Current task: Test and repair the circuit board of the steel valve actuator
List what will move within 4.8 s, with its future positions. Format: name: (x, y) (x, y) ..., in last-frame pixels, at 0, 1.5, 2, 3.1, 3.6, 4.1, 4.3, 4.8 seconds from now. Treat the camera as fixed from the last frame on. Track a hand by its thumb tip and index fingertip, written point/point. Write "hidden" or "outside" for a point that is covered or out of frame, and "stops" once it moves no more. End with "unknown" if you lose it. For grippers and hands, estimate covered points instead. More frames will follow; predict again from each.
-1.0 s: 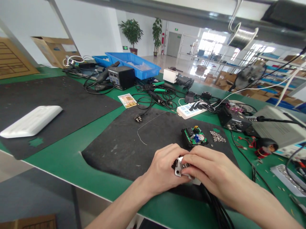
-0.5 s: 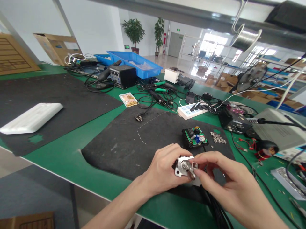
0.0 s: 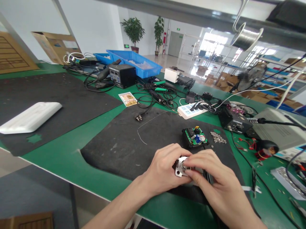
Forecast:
steel ball valve: (183, 169) (183, 167) (183, 168) (195, 165) (195, 170) (192, 171) (191, 172) (187, 170)
blue-handled pliers: (298, 207) (298, 207) (298, 207) outside (291, 206) (249, 181) (207, 176) (200, 176)
small square metal adapter: (185, 167) (184, 163) (184, 163) (188, 154) (188, 159) (187, 159) stops
left hand: (192, 173)/(193, 159) (192, 168)/(192, 158) (191, 172)/(194, 157) (192, 160)/(194, 156) (188, 162)/(194, 158) (189, 164)/(194, 157) (188, 165)/(191, 158) (187, 166)/(192, 157)
right hand: (191, 171)/(185, 168) (191, 172)/(183, 165) (192, 173)/(185, 166) (294, 215)/(302, 209) unknown

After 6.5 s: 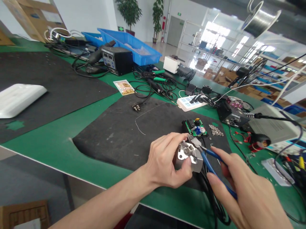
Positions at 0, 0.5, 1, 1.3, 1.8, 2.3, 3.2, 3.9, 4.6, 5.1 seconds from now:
steel ball valve: (190, 157) (189, 157) (190, 157) (190, 156) (189, 156) (189, 158) (190, 157) (191, 154) (190, 154) (235, 165)
blue-handled pliers: (209, 160) (205, 159) (238, 151) (227, 157) (240, 154) (210, 156) (228, 159) (293, 207) (286, 209) (286, 209)
left hand: (189, 160)/(190, 137) (178, 147)/(184, 135) (178, 148)/(184, 135) (178, 147)/(184, 135) (179, 146)/(183, 136) (178, 145)/(181, 134) (178, 144)/(181, 134) (189, 150)/(186, 136) (197, 153)/(186, 136) (254, 180)/(237, 142)
right hand: (214, 177)/(216, 152) (212, 174)/(214, 151) (219, 171)/(220, 145) (213, 174)/(216, 150) (225, 175)/(225, 150) (215, 170)/(216, 149) (212, 173)/(213, 151) (282, 213)/(301, 208) (234, 192)/(240, 165) (221, 181)/(230, 150)

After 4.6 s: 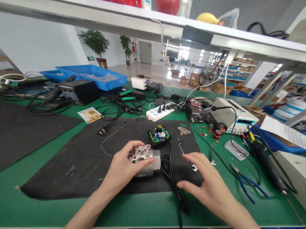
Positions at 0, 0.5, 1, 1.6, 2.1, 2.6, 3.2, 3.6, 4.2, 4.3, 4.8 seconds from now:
steel ball valve: (146, 162) (176, 158) (195, 136) (192, 137) (174, 154) (173, 155) (176, 158) (177, 159) stops
black actuator with green circuit board: (159, 135) (159, 135) (159, 135) (143, 132) hidden hidden (171, 134) (170, 138) (168, 138) (168, 138) (168, 141)
black power cord with plug: (174, 181) (174, 181) (174, 181) (160, 198) hidden hidden (154, 156) (154, 160) (154, 158) stops
left hand: (151, 159)/(143, 146) (185, 166)/(173, 139) (177, 137)/(147, 125) (145, 126)/(150, 126) unknown
right hand: (183, 182)/(184, 156) (170, 176)/(174, 147) (192, 139)/(203, 134) (189, 144)/(198, 134) (173, 166)/(180, 146) (173, 168)/(180, 145) (177, 170)/(180, 145) (178, 172)/(180, 146) stops

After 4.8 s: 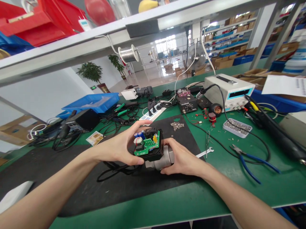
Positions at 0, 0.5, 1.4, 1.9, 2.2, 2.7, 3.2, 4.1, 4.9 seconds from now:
steel ball valve: (161, 160) (162, 161) (152, 171) (146, 171) (148, 171) hidden hidden (159, 162) (165, 170)
black actuator with green circuit board: (148, 144) (148, 144) (143, 147) (149, 150) (149, 152) (151, 152) (152, 149) (146, 151) (148, 147)
black power cord with plug: (119, 170) (118, 170) (95, 182) (124, 168) (125, 166) (141, 138) (149, 136) (154, 126) (154, 126)
left hand: (143, 163)/(152, 123) (150, 161)/(152, 121) (134, 173)/(131, 113) (118, 153)/(123, 148) (117, 143)/(121, 140) (140, 116)/(139, 113) (144, 115)/(144, 114) (155, 172)/(126, 150) (157, 156)/(141, 142)
right hand: (164, 173)/(161, 145) (163, 174)/(161, 144) (147, 169)/(156, 130) (148, 171)/(156, 131) (149, 172)/(156, 132) (149, 167)/(159, 131) (150, 162)/(160, 130) (142, 166)/(165, 135) (160, 178)/(164, 151)

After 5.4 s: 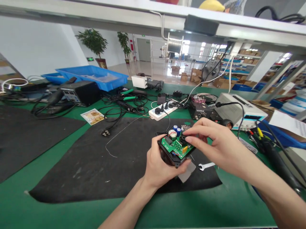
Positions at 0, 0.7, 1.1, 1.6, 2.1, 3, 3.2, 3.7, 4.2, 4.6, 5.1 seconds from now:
right hand: (191, 139)/(184, 137) (185, 140)/(178, 138) (186, 142)/(177, 141) (182, 142)/(179, 141) (185, 142)/(178, 141) (175, 183)/(188, 154) (177, 180)/(188, 153) (177, 181)/(190, 155) (183, 144)/(180, 141) (182, 143)/(177, 144) (186, 144)/(178, 139)

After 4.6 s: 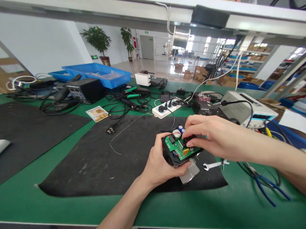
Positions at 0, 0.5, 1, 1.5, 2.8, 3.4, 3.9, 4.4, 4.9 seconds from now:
steel ball valve: (189, 172) (189, 173) (190, 173) (189, 172) (183, 173) (184, 162) (186, 164) (188, 166) (186, 161)
black actuator with green circuit board: (181, 147) (182, 146) (184, 145) (184, 146) (182, 144) (180, 135) (188, 134) (193, 136) (180, 134)
left hand: (188, 163)/(173, 137) (187, 163)/(173, 136) (190, 161)/(174, 136) (191, 159)/(175, 137) (179, 159)/(179, 127) (175, 139)/(172, 129) (188, 136)/(184, 129) (200, 139)/(182, 131) (181, 139)/(173, 129)
right hand: (189, 142)/(184, 143) (193, 143)/(184, 138) (185, 184)/(196, 154) (181, 176)/(192, 154) (189, 184)/(192, 156) (191, 166)/(193, 152) (181, 175)/(195, 152) (186, 176)/(197, 152) (190, 177)/(194, 148)

